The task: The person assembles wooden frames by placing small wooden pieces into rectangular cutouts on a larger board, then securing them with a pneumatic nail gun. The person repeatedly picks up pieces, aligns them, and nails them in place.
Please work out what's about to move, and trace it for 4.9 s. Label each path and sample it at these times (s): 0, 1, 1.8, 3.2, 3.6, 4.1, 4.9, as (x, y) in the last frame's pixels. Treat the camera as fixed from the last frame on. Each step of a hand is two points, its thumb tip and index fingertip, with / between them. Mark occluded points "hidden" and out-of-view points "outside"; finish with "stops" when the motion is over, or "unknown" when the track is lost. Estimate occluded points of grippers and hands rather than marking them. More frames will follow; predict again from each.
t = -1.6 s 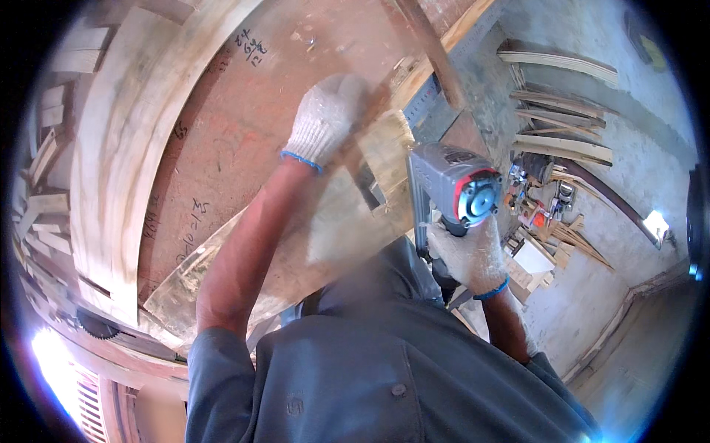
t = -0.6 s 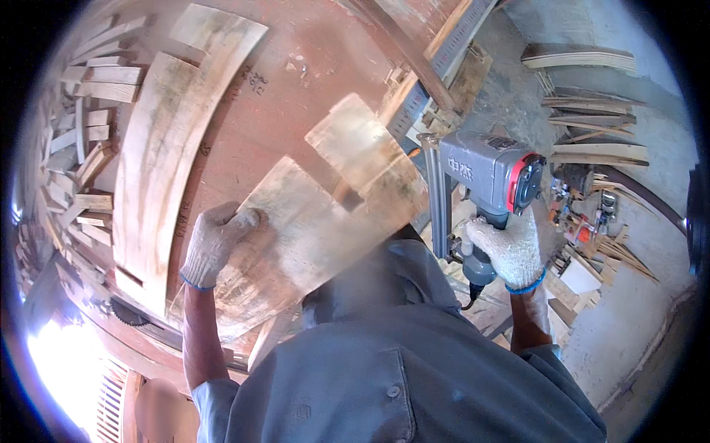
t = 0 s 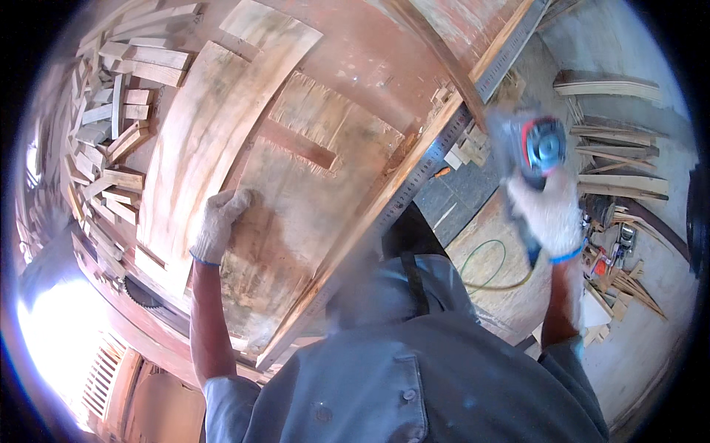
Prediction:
grey and red pneumatic nail gun: (528, 150) (477, 25) stops
stained notched plywood panel: (294, 210) (332, 228) (346, 226) (348, 240) (353, 239) (340, 236) (308, 251)
wooden-handled claw hammer: (433, 47) (465, 49) (480, 210) (486, 201) (490, 198) (464, 69) (438, 38)
left hand: (246, 194)/(252, 203) (276, 186)/(274, 206) (308, 191)/(299, 202) (322, 198)/(308, 202) (323, 196)/(307, 202) (320, 205)/(312, 207) (205, 168)/(197, 158)
right hand: (511, 175)/(524, 174) (467, 84)/(484, 79) (474, 251)/(475, 250) (482, 237)/(483, 242) (479, 230)/(478, 236) (476, 119)/(489, 108) (423, 65)/(406, 99)

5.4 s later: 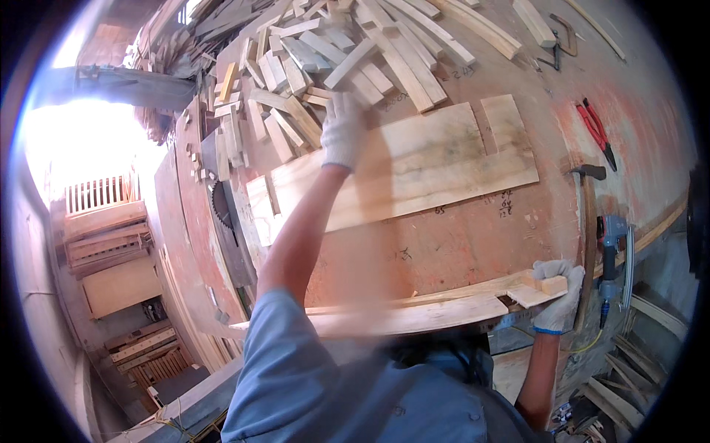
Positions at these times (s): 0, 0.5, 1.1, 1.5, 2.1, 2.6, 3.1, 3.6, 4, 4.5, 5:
stained notched plywood panel: (410, 316) (408, 315) (412, 314) (426, 312) (416, 313) (418, 311) (448, 310) (459, 311) (453, 312) (420, 271) (415, 267)
short tan wooden block: (304, 121) (304, 121) (341, 107) (426, 171) (381, 166) stops
short pale wooden block: (351, 63) (351, 63) (351, 63) (351, 63) (365, 47) (393, 65) (504, 250) (520, 290) (524, 287) (530, 288) (520, 289)
short reddish-tan wooden block: (319, 97) (336, 102) (346, 101) stops
left hand: (361, 116)/(347, 101) (341, 129)/(337, 111) (337, 102)/(333, 100) (400, 149)/(409, 150) (363, 60)/(352, 48) (393, 72)/(390, 53) (497, 248)/(493, 213) (516, 305)/(524, 273) (521, 304)/(529, 275) (508, 309)/(515, 303) (524, 297)/(530, 279)
right hand: (576, 264)/(555, 280) (580, 260)/(556, 276) (573, 266)/(552, 278) (569, 262)/(551, 274) (571, 265)/(550, 279) (559, 263)/(544, 278) (557, 257)/(535, 264) (556, 251)/(533, 258) (556, 253)/(549, 242) (543, 218)/(548, 205) (541, 216)/(549, 203)

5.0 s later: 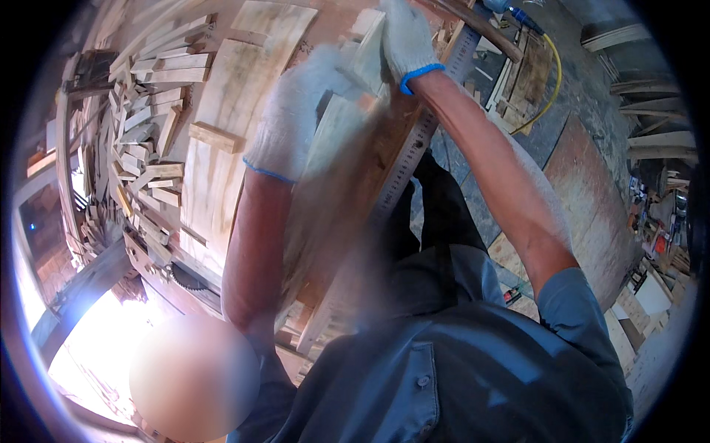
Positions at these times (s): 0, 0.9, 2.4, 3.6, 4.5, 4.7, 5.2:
stained notched plywood panel: (331, 177) (324, 185) (326, 191) (364, 180) (365, 173) (368, 168) (373, 175)
short pale wooden block: (353, 75) (359, 90) hidden hidden hidden hidden hidden
left hand: (350, 71)/(360, 60) (348, 70)/(358, 71) (367, 68)/(362, 57) (402, 78)/(415, 83) (396, 95)/(413, 88) (414, 94)/(419, 88) (411, 80)/(416, 93)
right hand: (377, 30)/(376, 17) (375, 10)/outside (364, 25)/(370, 11) (434, 80)/(443, 60) (436, 96)/(432, 56) (437, 94)/(436, 59) (438, 88)/(434, 56)

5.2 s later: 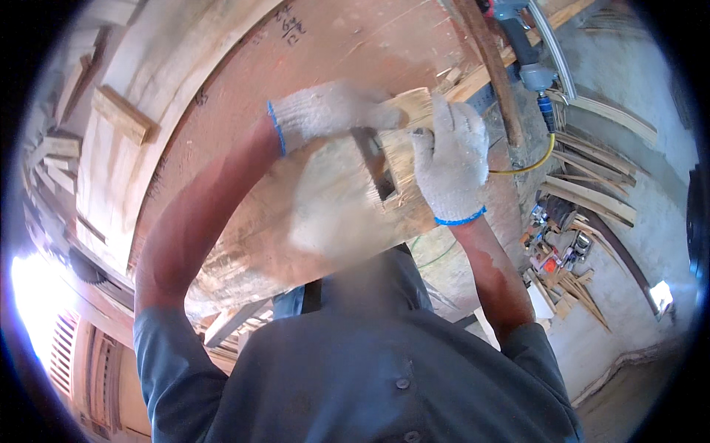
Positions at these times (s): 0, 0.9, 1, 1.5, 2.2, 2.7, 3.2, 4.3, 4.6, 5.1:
stained notched plywood panel: (316, 210) (312, 214) (311, 214) (310, 214) (310, 215) (311, 214) (310, 215) (298, 213) stops
left hand: (405, 122)/(390, 120) (359, 130)/(386, 111) (368, 127)/(393, 113) (366, 117)/(390, 113) (366, 118)/(390, 112) (367, 122)/(385, 109) (376, 110)/(386, 112) (390, 114)/(388, 119) (379, 102)/(390, 104) (377, 102)/(389, 103)

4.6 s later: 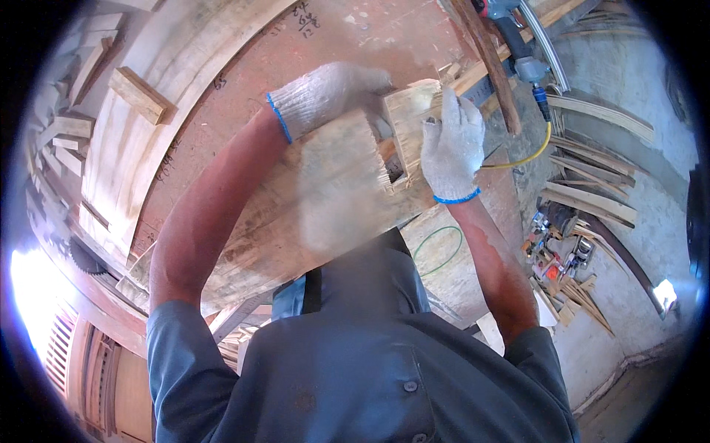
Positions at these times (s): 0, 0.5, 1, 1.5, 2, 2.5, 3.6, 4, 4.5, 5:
grey and red pneumatic nail gun: (504, 13) (504, 13) (504, 13) (504, 13) (504, 13) (504, 13) (545, 171) (481, 198) (479, 203) (481, 191)
stained notched plywood panel: (305, 197) (304, 198) (307, 198) (309, 197) (308, 203) (307, 202) (321, 210) (317, 207) (311, 212) (314, 216)
left hand: (387, 90)/(396, 95) (386, 89)/(396, 94) (383, 100)/(389, 99) (385, 94)/(389, 104) (410, 102)/(397, 104) (400, 103)/(387, 94) (400, 101)/(386, 93) (400, 102)/(386, 98) (403, 100)/(386, 102) (410, 107)/(399, 108)
right hand: (428, 121)/(444, 87) (426, 121)/(445, 86) (424, 121)/(447, 87) (428, 120)/(444, 86) (428, 120)/(444, 86) (422, 120)/(441, 86) (529, 210)/(525, 181) (467, 243)/(467, 225) (455, 246)/(461, 228) (457, 233)/(457, 208)

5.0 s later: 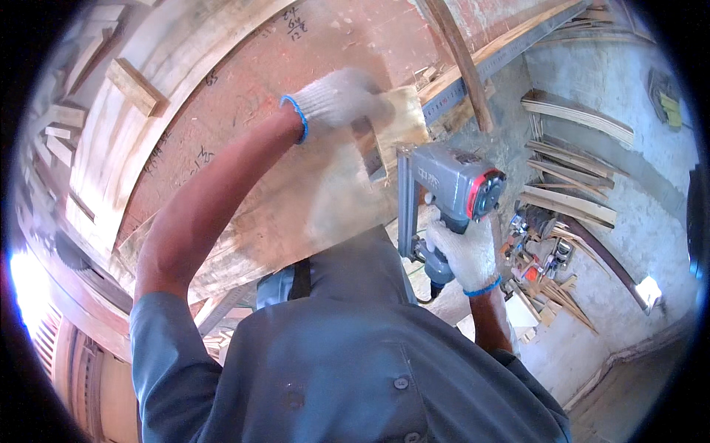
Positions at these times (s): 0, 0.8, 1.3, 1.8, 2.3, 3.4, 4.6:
grey and red pneumatic nail gun: (453, 184) (455, 173) (443, 183) (462, 168) (463, 160) (443, 155) (507, 108)
stained notched plywood panel: (294, 208) (295, 212) (291, 211) (283, 209) (287, 209) (283, 214) (233, 187)
left hand: (386, 106)/(376, 108) (380, 98)/(379, 93) (375, 78)/(383, 92) (333, 90)/(330, 89) (282, 149)/(268, 157) (289, 147)/(276, 158) (203, 206)/(195, 217)
right hand: (430, 223)/(430, 199) (428, 220)/(439, 198) (419, 231)/(426, 222) (441, 209)/(445, 194) (449, 202)/(448, 178) (437, 197)/(438, 183) (470, 168)/(464, 138)

